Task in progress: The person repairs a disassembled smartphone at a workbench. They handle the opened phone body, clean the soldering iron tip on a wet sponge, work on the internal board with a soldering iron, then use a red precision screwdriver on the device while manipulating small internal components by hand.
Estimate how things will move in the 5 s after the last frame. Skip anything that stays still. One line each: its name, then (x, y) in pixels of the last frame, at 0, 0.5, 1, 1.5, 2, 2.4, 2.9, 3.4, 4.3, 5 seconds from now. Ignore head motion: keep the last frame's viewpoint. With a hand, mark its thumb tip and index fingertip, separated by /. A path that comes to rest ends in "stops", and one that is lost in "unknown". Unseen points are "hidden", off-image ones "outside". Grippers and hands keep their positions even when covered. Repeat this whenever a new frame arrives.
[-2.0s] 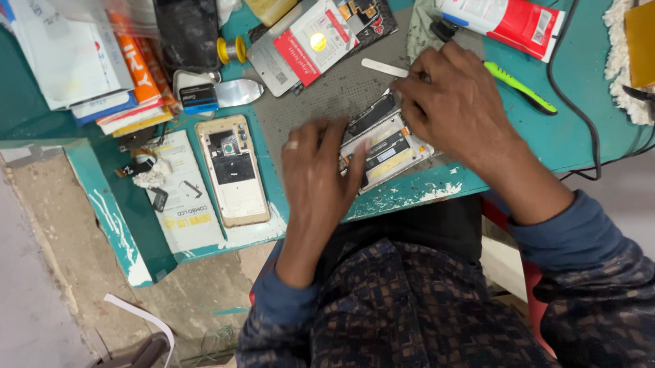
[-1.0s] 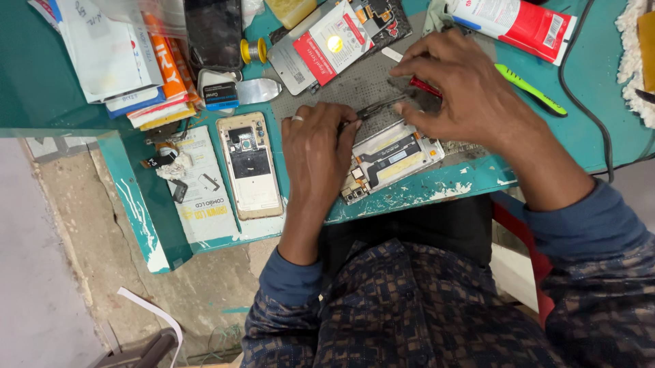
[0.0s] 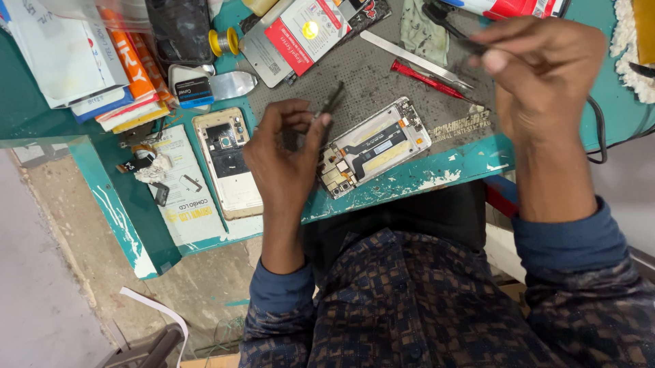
black phone speaker module: (330, 103) (304, 97) stops
thin metal blade tool: (473, 46) (483, 97) (472, 117) (470, 113) (476, 107) (447, 149) (408, 162) (406, 161) (463, 144) (462, 149)
clear tub of yellow flux: (260, 5) (260, 5) (260, 5) (258, 1) outside (380, 124) (392, 147) (398, 146) (267, 35) (254, 6)
left hand: (326, 115)/(305, 103) (369, 182)/(352, 147) (370, 173)/(346, 132) (311, 46)/(265, 5) outside (398, 153)/(305, 146) (410, 175)/(344, 193) (415, 177)/(363, 198) (297, 58)/(189, 36) (319, 79)/(272, 37)
right hand: (488, 55)/(497, 51) (488, 107)/(503, 106) (461, 126)/(477, 125) (462, 117)/(475, 110) (478, 111)/(489, 103) (464, 155)/(480, 144) (414, 166)/(433, 150) (413, 163)/(432, 146) (470, 146)/(471, 143) (466, 152)/(473, 152)

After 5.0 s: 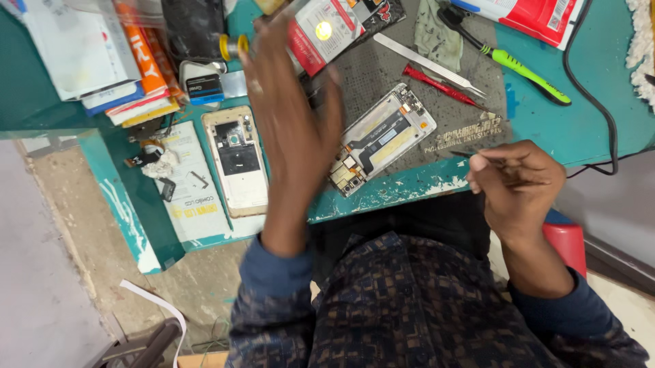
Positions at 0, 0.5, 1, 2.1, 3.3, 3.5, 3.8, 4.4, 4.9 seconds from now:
thin metal blade tool: (471, 155) (424, 128) (427, 118) (428, 118) (423, 118) (422, 118) (449, 142) (462, 134) (476, 191)
clear tub of yellow flux: (269, 5) hidden hidden hidden hidden hidden hidden outside (436, 179)
left hand: (331, 81)/(286, 37) (371, 176)/(336, 136) (372, 176)/(333, 132) (372, 177)/(333, 132) (372, 177)/(333, 133) (372, 177)/(333, 134) (362, 154)/(303, 112) (274, 1)/outside (435, 195)/(361, 240)
right hand: (475, 159)/(482, 159) (441, 141)/(427, 138) (450, 128)/(431, 122) (458, 135)/(436, 122) (460, 142)/(431, 126) (458, 144)/(426, 125) (452, 141)/(461, 141) (471, 139)/(484, 137) (487, 187)/(506, 170)

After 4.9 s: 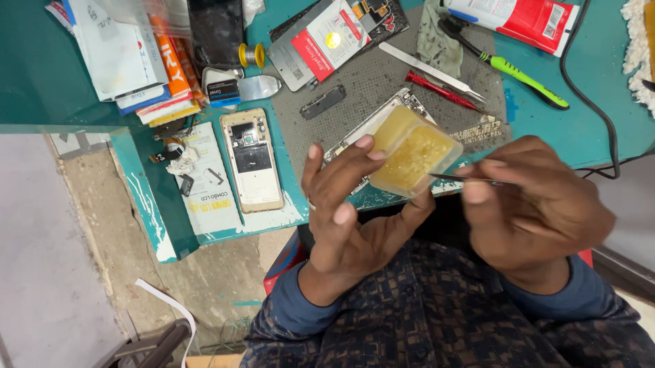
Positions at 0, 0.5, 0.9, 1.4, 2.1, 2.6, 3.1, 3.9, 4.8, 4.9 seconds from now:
thin metal blade tool: (463, 179) (428, 170) (428, 171) (443, 169) (430, 170) (477, 158) (475, 150) (431, 120) stops
clear tub of yellow flux: (412, 152) (422, 155) (425, 152) (428, 148) (426, 147) (312, 54) (283, 10) hidden hidden hidden
left hand: (426, 182)/(347, 199) (435, 185)/(376, 213) (436, 183)/(382, 215) (433, 180)/(378, 205) (436, 184)/(382, 206) (334, 82)/(219, 61) outside (383, 166)/(352, 128) stops
right hand: (473, 175)/(489, 159) (439, 170)/(457, 147) (442, 169)/(459, 149) (454, 163)/(468, 144) (447, 165)/(458, 147) (502, 159)/(502, 149) (479, 155)/(487, 154) (436, 140)/(431, 125) (442, 145)/(430, 126) (447, 149)/(435, 129)

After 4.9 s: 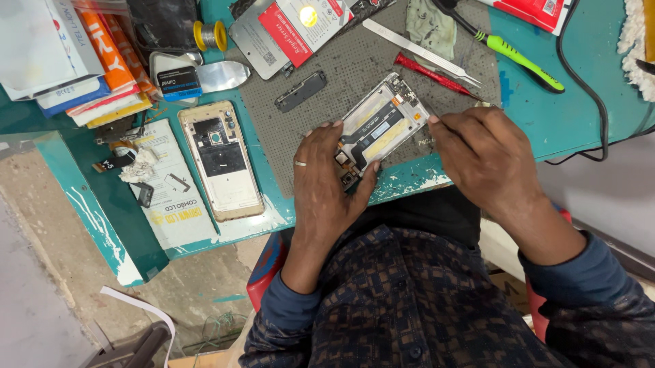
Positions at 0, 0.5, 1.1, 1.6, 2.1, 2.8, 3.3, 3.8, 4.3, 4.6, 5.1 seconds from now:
opened white phone body: (376, 126) (377, 125) (377, 125) (376, 125) (378, 123) (362, 116) (352, 119) stops
thin metal blade tool: (431, 114) (428, 111) (418, 110) (422, 112) (555, 94) (499, 144) (467, 174) (483, 176) (465, 178) (458, 176) (427, 184)
yellow-handled soldering iron: hidden hidden hidden hidden hidden outside (430, 186) (392, 215) (384, 231) (381, 232) (378, 233)
left hand: (375, 163)/(337, 122) (376, 164)/(337, 123) (376, 163)/(339, 122) (376, 163)/(339, 122) (379, 159)/(340, 123) (368, 157)/(330, 132) (431, 213)/(434, 196) (393, 231)/(400, 218) (384, 247)/(383, 231) (382, 244)/(378, 228) (378, 245)/(377, 230)
right hand: (445, 142)/(434, 121) (437, 133)/(430, 115) (433, 137)/(423, 118) (437, 140)/(425, 118) (556, 129)/(569, 114) outside (449, 210)/(478, 181) (492, 190)/(508, 176) (475, 192)/(478, 181) (461, 185)/(467, 172) (441, 190)/(438, 179)

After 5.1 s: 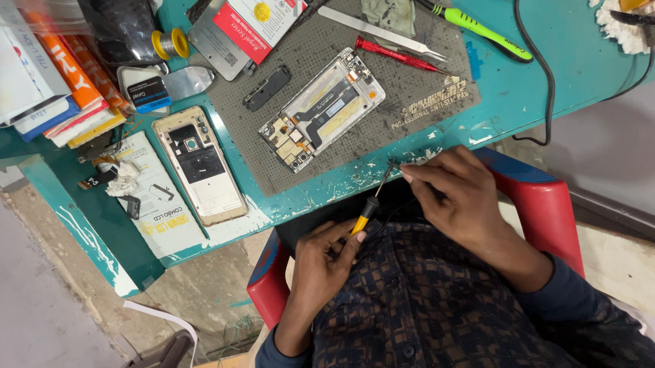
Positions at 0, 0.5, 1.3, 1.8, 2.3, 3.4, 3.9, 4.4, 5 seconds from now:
thin metal blade tool: (400, 168) (404, 166) (396, 164) (395, 163) (394, 163) (396, 156) (392, 156) (393, 160) (389, 161)
left hand: (362, 234)/(361, 220) (361, 237)/(354, 217) (358, 237)/(351, 217) (356, 237)/(351, 217) (355, 240)/(351, 221) (351, 235)/(348, 243) (348, 232)/(342, 247) (352, 237)/(348, 235) (352, 237)/(344, 219)
right hand: (416, 172)/(410, 161) (416, 170)/(411, 159) (412, 173)/(405, 163) (412, 177)/(405, 168) (407, 178)/(399, 167) (405, 172)/(401, 163) (401, 173)/(395, 165) stops

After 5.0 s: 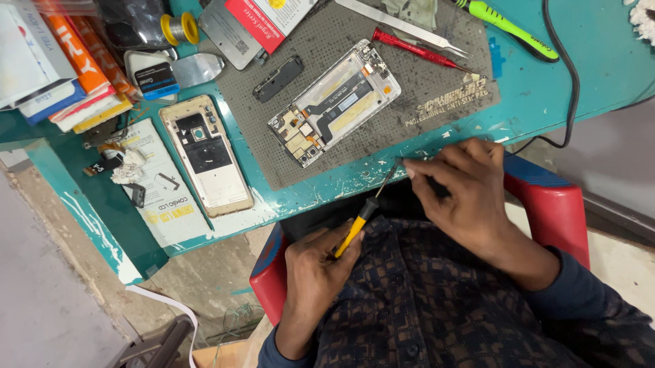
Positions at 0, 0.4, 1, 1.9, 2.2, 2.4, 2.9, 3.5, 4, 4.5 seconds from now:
left hand: (360, 235)/(352, 217) (353, 236)/(348, 220) (349, 236)/(348, 218) (351, 236)/(348, 221) (352, 239)/(347, 221) (353, 239)/(348, 222) (354, 238)/(347, 221) (352, 240)/(345, 220) (353, 238)/(345, 220) (353, 238)/(348, 231)
right hand: (414, 174)/(408, 164) (412, 172)/(408, 163) (413, 174)/(406, 165) (414, 176)/(406, 164) (412, 174)/(404, 164) (415, 178)/(407, 167) (410, 174)/(402, 162) (409, 174)/(400, 163) (410, 172)/(400, 160) (407, 171)/(395, 160)

